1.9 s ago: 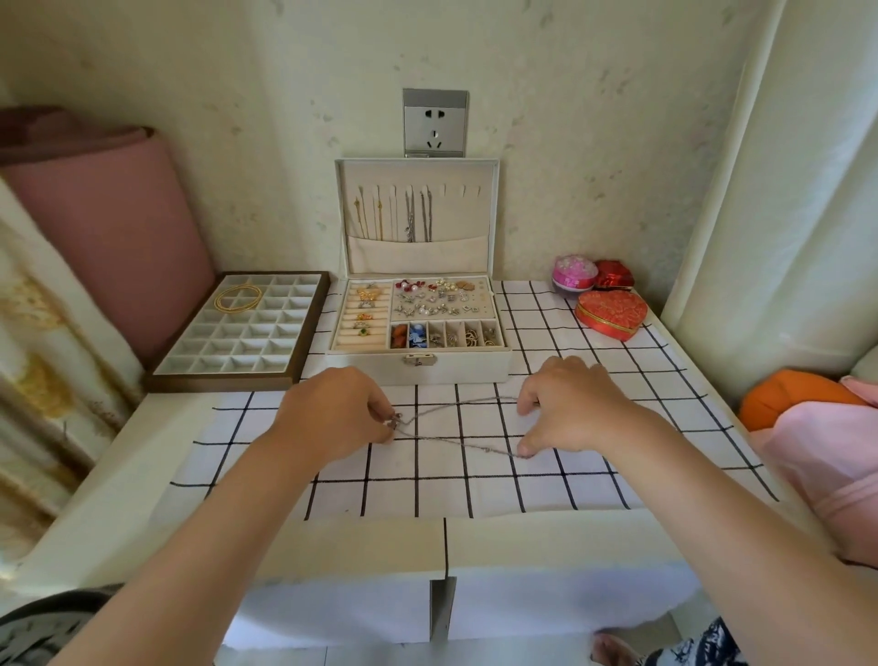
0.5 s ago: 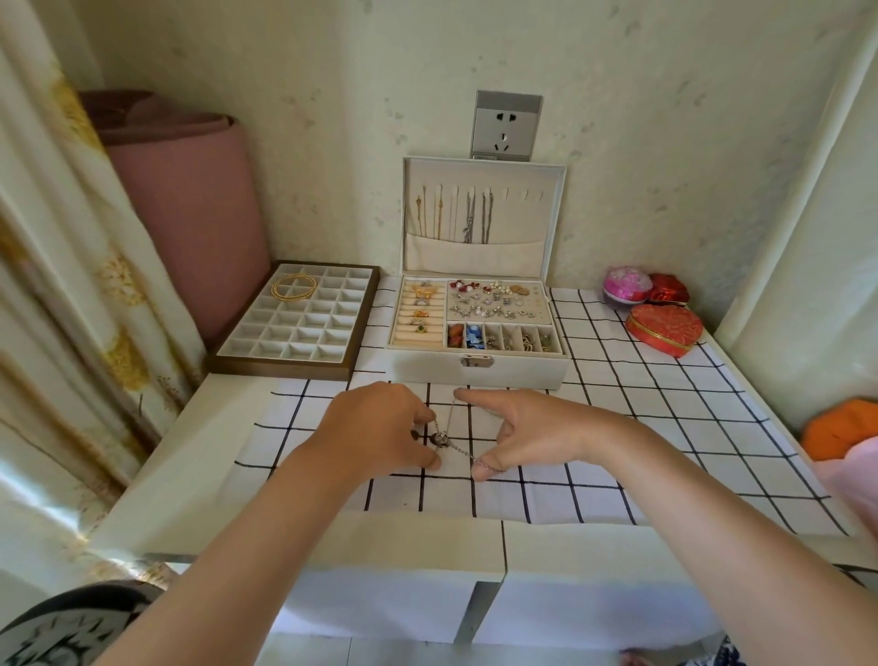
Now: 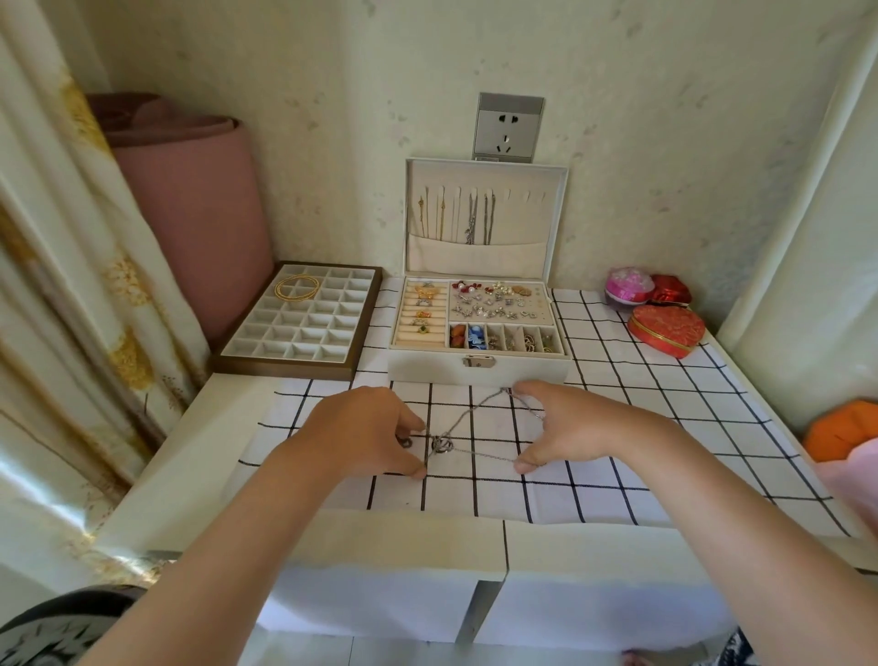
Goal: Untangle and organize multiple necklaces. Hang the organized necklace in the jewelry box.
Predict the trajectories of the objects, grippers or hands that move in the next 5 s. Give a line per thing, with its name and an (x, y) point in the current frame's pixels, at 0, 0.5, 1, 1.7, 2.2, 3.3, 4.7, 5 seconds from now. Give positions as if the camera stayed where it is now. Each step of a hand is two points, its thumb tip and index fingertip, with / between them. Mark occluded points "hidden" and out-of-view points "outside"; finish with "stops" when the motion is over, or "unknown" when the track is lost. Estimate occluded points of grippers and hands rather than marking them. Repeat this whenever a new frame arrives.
silver necklace with ring pendant: (469, 433) (460, 446) (449, 443) (442, 469) (482, 463) (500, 420) (557, 270) (541, 205)
dark silver chain necklace: (406, 439) hidden hidden (393, 439) hidden (381, 438) stops
left hand: (428, 470)/(427, 431) (467, 462)/(457, 404) (456, 442)/(448, 395) (403, 457)/(409, 405) (421, 419)/(421, 421) (430, 364)/(446, 383) (541, 178)/(550, 165) (566, 114)/(564, 136)
right hand: (514, 470)/(511, 384) (469, 427)/(448, 432) (447, 410)/(438, 426) (477, 473)/(455, 458) (519, 409)/(503, 414) (553, 359)/(546, 377) (553, 165)/(548, 208) (573, 101)/(571, 105)

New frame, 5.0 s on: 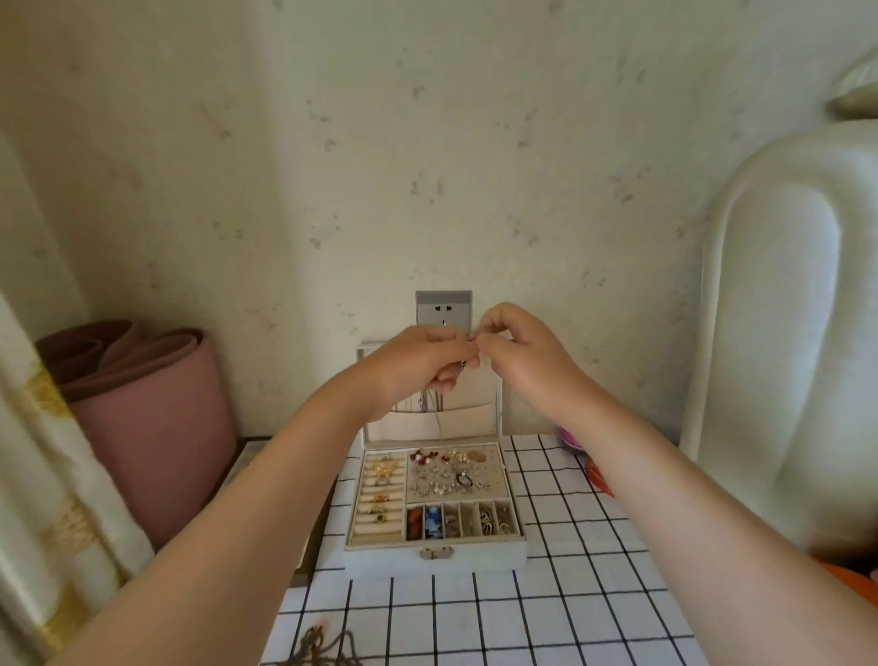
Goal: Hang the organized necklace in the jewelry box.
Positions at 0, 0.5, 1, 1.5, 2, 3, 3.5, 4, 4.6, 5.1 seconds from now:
silver necklace with ring pendant: (464, 426) (466, 377) (458, 387) (458, 404) (458, 409) (459, 406) (452, 393) stops
left hand: (474, 348)/(474, 370) (452, 303)/(453, 316) (437, 344)/(435, 352) (442, 363)/(442, 378) (448, 379)/(449, 398) (436, 420)/(444, 394) (437, 422)/(437, 414) (435, 421)/(438, 411) (368, 486)/(376, 465) (324, 641)/(337, 610)
right hand: (479, 335)/(478, 341) (470, 302)/(458, 317) (461, 346)/(462, 356) (464, 351)/(474, 377) (456, 405)/(461, 414) (466, 412)/(467, 420) (446, 367)/(444, 377) (451, 421)/(452, 423) (373, 503)/(367, 506) outside/(335, 665)

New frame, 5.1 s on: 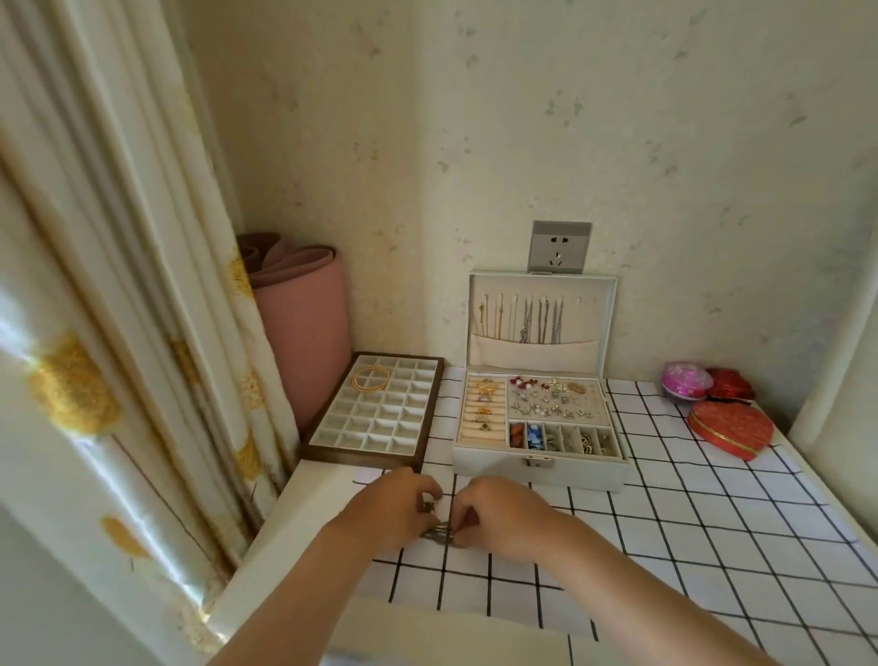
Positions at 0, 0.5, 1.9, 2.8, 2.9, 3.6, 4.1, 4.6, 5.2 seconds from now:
dark silver chain necklace: (440, 533) (563, 549) (579, 548) (570, 547) (570, 547) (543, 540) (585, 535) (610, 546) (574, 532)
gold necklace with colorful pendant: (428, 514) (518, 535) (566, 522) (533, 516) (532, 519) (521, 530) (550, 560) (560, 557) (563, 540)
left hand: (437, 514)/(446, 494) (518, 510)/(519, 516) (542, 474)/(545, 497) (502, 479)/(494, 493) (501, 467)/(490, 479) (515, 496)/(522, 496) (563, 509)/(567, 520) (569, 557)/(559, 542) (553, 499)/(561, 506)
right hand: (451, 538)/(448, 532) (589, 564)/(586, 538) (572, 524)/(578, 527) (560, 471)/(557, 486) (560, 455)/(550, 476) (556, 541)/(550, 542) (574, 439)/(590, 483) (617, 528)/(629, 523) (566, 547)/(563, 532)

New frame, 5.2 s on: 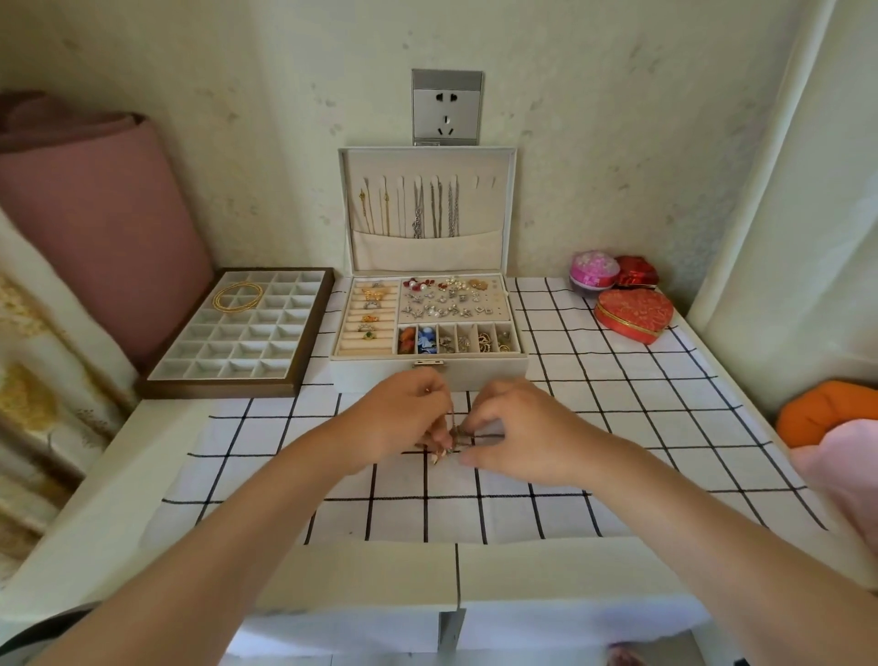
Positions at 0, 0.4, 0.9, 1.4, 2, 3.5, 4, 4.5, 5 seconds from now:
dark silver chain necklace: (464, 435) (501, 436) (518, 443) (514, 442) (512, 443) (483, 433) (490, 423) (493, 429) (494, 430)
gold necklace with colorful pendant: (440, 446) (409, 418) (427, 416) (421, 434) (426, 446) (441, 424) (458, 408) (462, 421) (467, 418)
left hand: (441, 403)/(448, 410) (419, 359)/(424, 367) (397, 418)/(397, 416) (363, 481)/(362, 449) (461, 430)/(470, 419) (426, 427)/(446, 393) (469, 408)/(471, 403) (471, 408)/(480, 410) (473, 404)/(477, 410)
right hand: (456, 453)/(455, 438) (461, 398)/(462, 413) (480, 409)/(472, 410) (484, 408)/(470, 412) (474, 387)/(464, 393) (459, 457)/(433, 412) (462, 431)/(452, 395) (477, 405)/(470, 412) (468, 394)/(467, 400)

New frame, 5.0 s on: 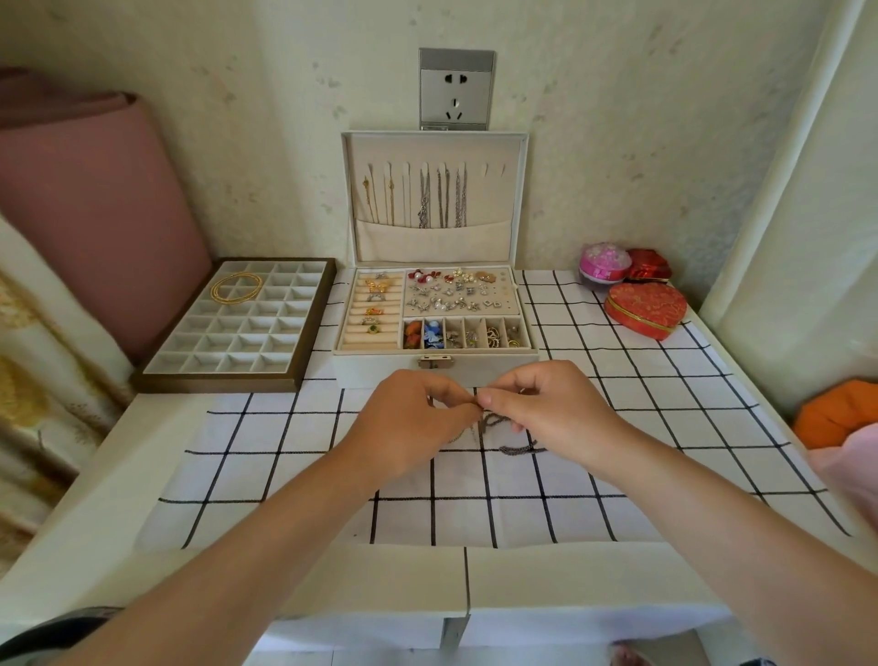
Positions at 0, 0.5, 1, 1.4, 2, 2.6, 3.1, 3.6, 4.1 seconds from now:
dark silver chain necklace: (505, 430) (499, 432) (497, 429) (495, 430) (495, 435) (517, 434) (515, 434) (516, 453) (516, 456)
gold necklace with colorful pendant: (476, 416) (476, 426) (471, 425) (468, 431) (465, 418) (473, 424) (464, 432) (428, 453) (478, 465)
left hand: (483, 402)/(486, 409) (474, 408)/(476, 413) (474, 395)/(476, 393) (474, 399)/(473, 417) (463, 384)/(466, 400) (490, 382)/(497, 367) (485, 397)/(482, 373) (431, 349)/(435, 362) (513, 478)/(510, 460)
right hand: (477, 391)/(476, 398) (483, 399)/(488, 411) (479, 390)/(484, 405) (480, 392)/(477, 404) (474, 392)/(476, 414) (490, 366)/(483, 396) (480, 365)/(493, 400) (469, 412)/(521, 425) (524, 458)/(520, 452)

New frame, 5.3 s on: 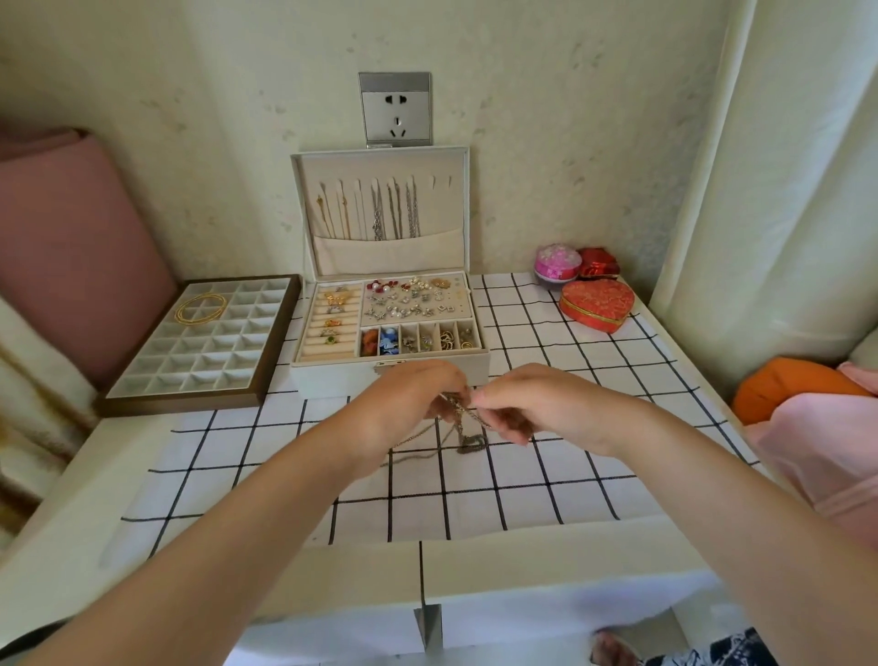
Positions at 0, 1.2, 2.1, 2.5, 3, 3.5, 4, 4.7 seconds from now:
dark silver chain necklace: (466, 422) (459, 398) (445, 395) (455, 384) (462, 401) (445, 410) (453, 378) (523, 366)
gold necklace with colorful pendant: (432, 439) (431, 429) (405, 437) (419, 431) (404, 440) (425, 449) (432, 446) (467, 382)
left hand: (466, 384)/(474, 408) (452, 365)/(460, 378) (420, 356)/(432, 368) (415, 343)/(417, 356) (411, 361)/(400, 374) (403, 309)/(390, 337) (428, 349)/(456, 318) (447, 382)/(469, 392)
right hand: (465, 397)/(501, 430) (463, 373)/(477, 409) (504, 323)/(525, 354) (470, 385)/(487, 403) (510, 314)/(508, 336) (469, 371)/(476, 420) (457, 395)/(459, 401) (503, 345)/(504, 357)

